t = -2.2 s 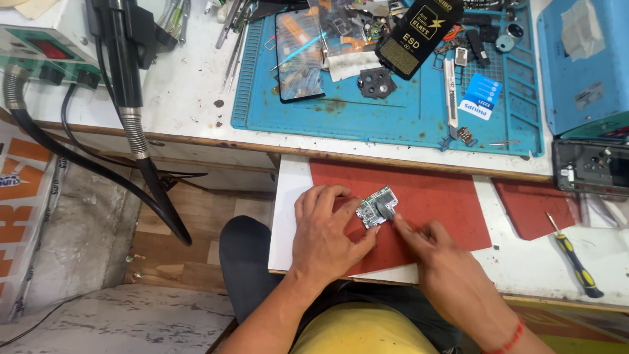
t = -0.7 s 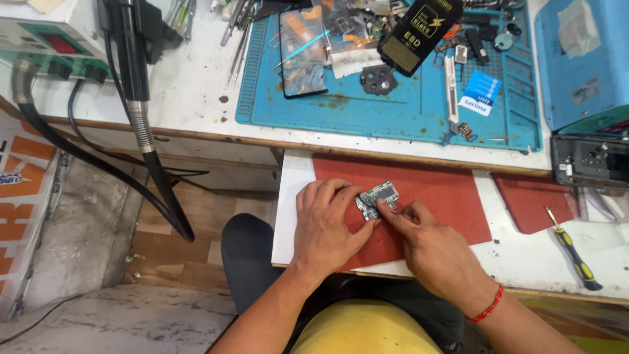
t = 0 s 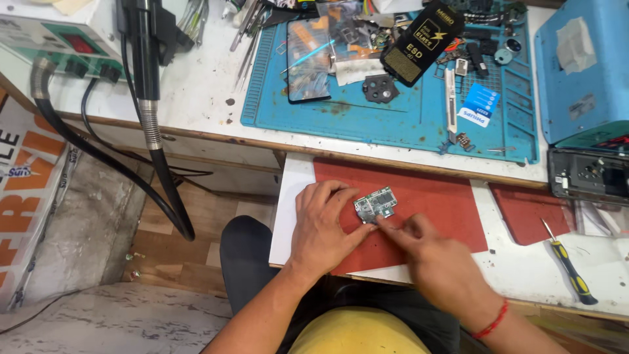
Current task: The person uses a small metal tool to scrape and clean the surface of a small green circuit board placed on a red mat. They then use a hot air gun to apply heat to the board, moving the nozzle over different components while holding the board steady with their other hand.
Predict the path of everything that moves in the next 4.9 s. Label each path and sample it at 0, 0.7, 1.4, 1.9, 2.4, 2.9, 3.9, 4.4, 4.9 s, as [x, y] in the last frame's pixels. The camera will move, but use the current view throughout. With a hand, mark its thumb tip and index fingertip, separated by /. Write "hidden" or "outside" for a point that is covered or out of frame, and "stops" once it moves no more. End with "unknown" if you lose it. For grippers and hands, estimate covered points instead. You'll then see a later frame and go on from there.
small green circuit board: [375, 205] [375, 199] [375, 199] [375, 199] [375, 199] [377, 204] [372, 200] [369, 196] [364, 191]
purple and teal toothbrush: [374, 220] [462, 203] [459, 195] stops
black hot air gun with hose: [143, 51] [143, 51] [130, 8] [344, 246] [315, 237] [299, 222] [312, 224] [314, 223] [321, 232]
left hand: [372, 227]/[357, 189] [206, 122]/[160, 96] [139, 52]/[126, 46] [332, 261]/[329, 232] [325, 215]/[333, 217] [309, 199]/[313, 197] [321, 204]/[320, 197] [324, 204]/[324, 196] [333, 211]/[329, 198]
right hand: [421, 245]/[388, 205] [466, 220]/[468, 202] [456, 220]/[480, 192] [374, 249]/[382, 215] [351, 255]/[355, 213] [403, 214]/[382, 185] [391, 202]/[381, 179] stops

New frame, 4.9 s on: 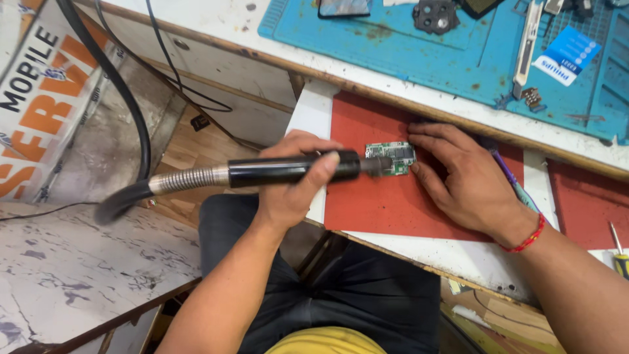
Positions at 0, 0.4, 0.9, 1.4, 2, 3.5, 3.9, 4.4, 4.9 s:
left hand: [335, 160]/[336, 146] [338, 172]/[339, 158] [332, 154]/[328, 142] [328, 154]/[325, 146] [317, 149]/[318, 140] [326, 148]/[327, 140] [344, 167]/[344, 152] [337, 149]/[333, 136] [331, 155]/[337, 146]
right hand: [415, 169]/[411, 139] [412, 172]/[408, 143] [414, 169]/[408, 140] [416, 172]/[411, 144] [416, 171]/[409, 142] [416, 173]/[411, 142] [425, 171]/[409, 137] [420, 169]/[411, 136] [416, 185]/[411, 136]

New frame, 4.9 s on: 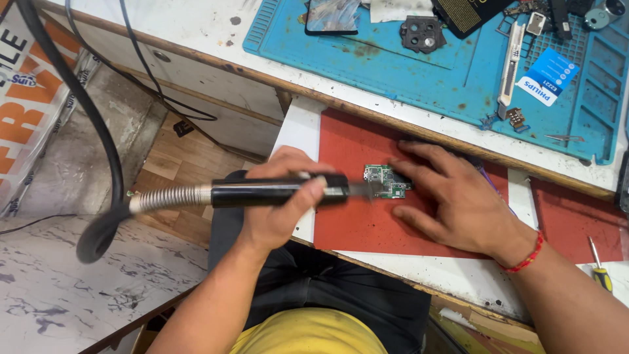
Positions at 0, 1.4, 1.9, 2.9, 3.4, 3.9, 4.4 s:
small green circuit board: [387, 181] [383, 181] [377, 189] [375, 186] [382, 190] [386, 190] [391, 190]
black hot air gun with hose: [286, 191] [289, 198] [292, 195] [275, 181] [286, 188] [290, 195] [294, 206]
left hand: [321, 186]/[326, 174] [328, 195]/[327, 175] [330, 187]/[325, 170] [309, 168]/[305, 155] [321, 178]/[319, 161] [324, 191]/[325, 173] [330, 205]/[331, 187]
right hand: [404, 209]/[398, 160] [406, 197]/[395, 160] [402, 197]/[393, 163] [402, 195]/[397, 165] [410, 198]/[403, 167] [413, 202]/[409, 171] [405, 215]/[398, 172]

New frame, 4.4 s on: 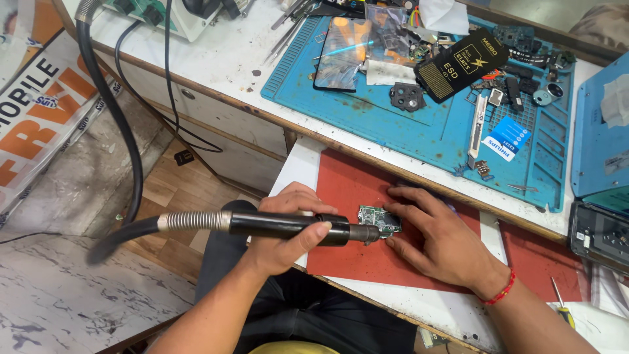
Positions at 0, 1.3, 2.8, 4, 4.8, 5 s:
small green circuit board: [379, 220] [378, 221] [369, 223] stops
black hot air gun with hose: [296, 227] [278, 213] [288, 228] [285, 226] [290, 230] [291, 228]
left hand: [329, 228]/[330, 213] [308, 204]/[306, 194] [324, 226]/[319, 205] [321, 219]/[312, 200] [326, 234]/[321, 208] [327, 232]/[319, 207]
right hand: [391, 243]/[386, 205] [394, 242]/[386, 204] [390, 234]/[386, 206] stops

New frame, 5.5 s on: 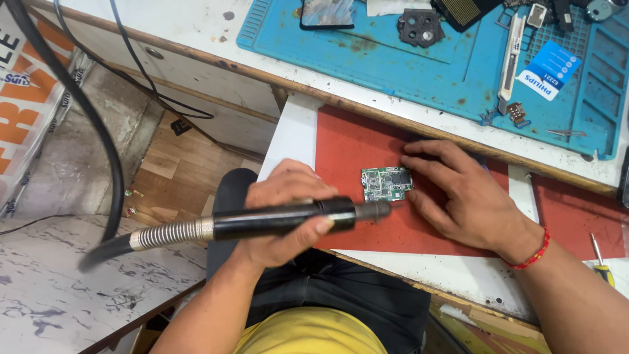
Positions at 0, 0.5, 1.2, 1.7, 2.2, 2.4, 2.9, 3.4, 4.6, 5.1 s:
black hot air gun with hose: [292, 218] [289, 215] [289, 216] [281, 202] [277, 200] [282, 207] [276, 200] [274, 199] [280, 202] [283, 211]
left hand: [329, 226]/[328, 198] [326, 217]/[324, 192] [326, 211]/[323, 194] [319, 189]/[308, 174] [314, 186]/[303, 169] [320, 196]/[311, 181] [310, 184]/[302, 169] [307, 185]/[301, 170] [318, 195]/[312, 177] [324, 212]/[320, 186]

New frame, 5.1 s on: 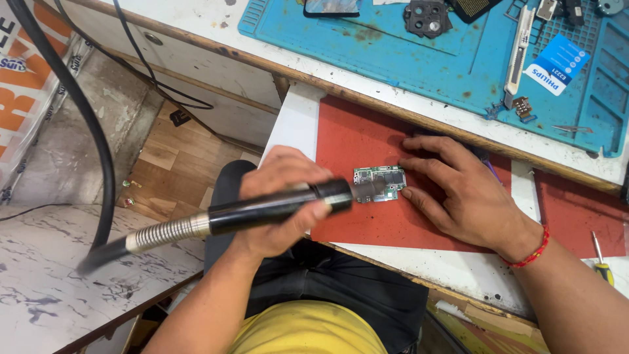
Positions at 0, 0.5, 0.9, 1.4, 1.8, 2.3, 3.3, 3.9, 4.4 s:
small green circuit board: [379, 183] [380, 182] [380, 185] [379, 185] [383, 176] [387, 180] [393, 183] stops
black hot air gun with hose: [287, 206] [294, 214] [284, 198] [286, 203] [277, 192] [268, 194] [277, 212] [280, 214] [278, 208]
left hand: [329, 208]/[325, 182] [334, 219]/[328, 186] [325, 193]/[317, 167] [326, 201]/[317, 171] [315, 179]/[303, 158] [301, 181]/[298, 166] [310, 204]/[307, 186] [318, 213]/[315, 189] [318, 205]/[310, 184]

